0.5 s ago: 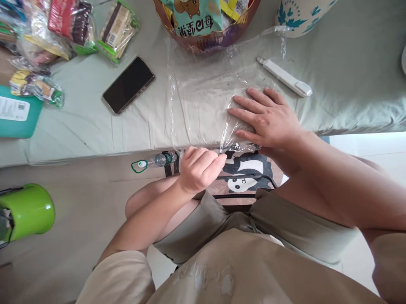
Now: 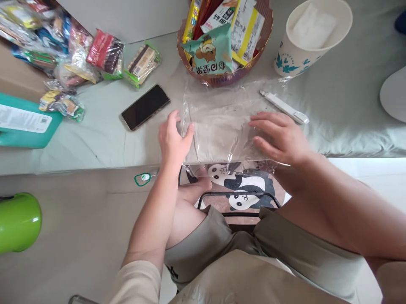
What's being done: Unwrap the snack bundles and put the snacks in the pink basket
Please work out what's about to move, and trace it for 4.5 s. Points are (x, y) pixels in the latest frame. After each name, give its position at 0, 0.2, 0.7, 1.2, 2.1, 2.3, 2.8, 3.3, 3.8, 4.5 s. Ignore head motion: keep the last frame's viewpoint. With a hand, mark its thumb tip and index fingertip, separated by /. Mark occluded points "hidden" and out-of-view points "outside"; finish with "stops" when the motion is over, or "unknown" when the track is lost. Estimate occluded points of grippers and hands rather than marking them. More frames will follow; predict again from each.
clear plastic wrap: (228, 125) (231, 124) (231, 124) (242, 120) (244, 128) (238, 134) (236, 137) (246, 138) (236, 136) (243, 137)
white utility knife: (284, 106) (284, 106) (284, 106) (284, 106) (284, 106) (284, 106) (284, 106) (284, 106) (284, 106) (295, 102)
left hand: (189, 125)/(177, 109) (189, 124)/(181, 103) (191, 113)/(177, 103) (194, 98)/(192, 99) (197, 138)/(198, 144) (194, 154)/(199, 160) (192, 159)/(199, 162) (200, 131)/(210, 118) (217, 138)/(212, 120) (236, 129)/(237, 121)
right hand: (255, 137)/(248, 126) (282, 114)/(289, 97) (278, 106)/(282, 102) (292, 92)/(299, 86) unknown

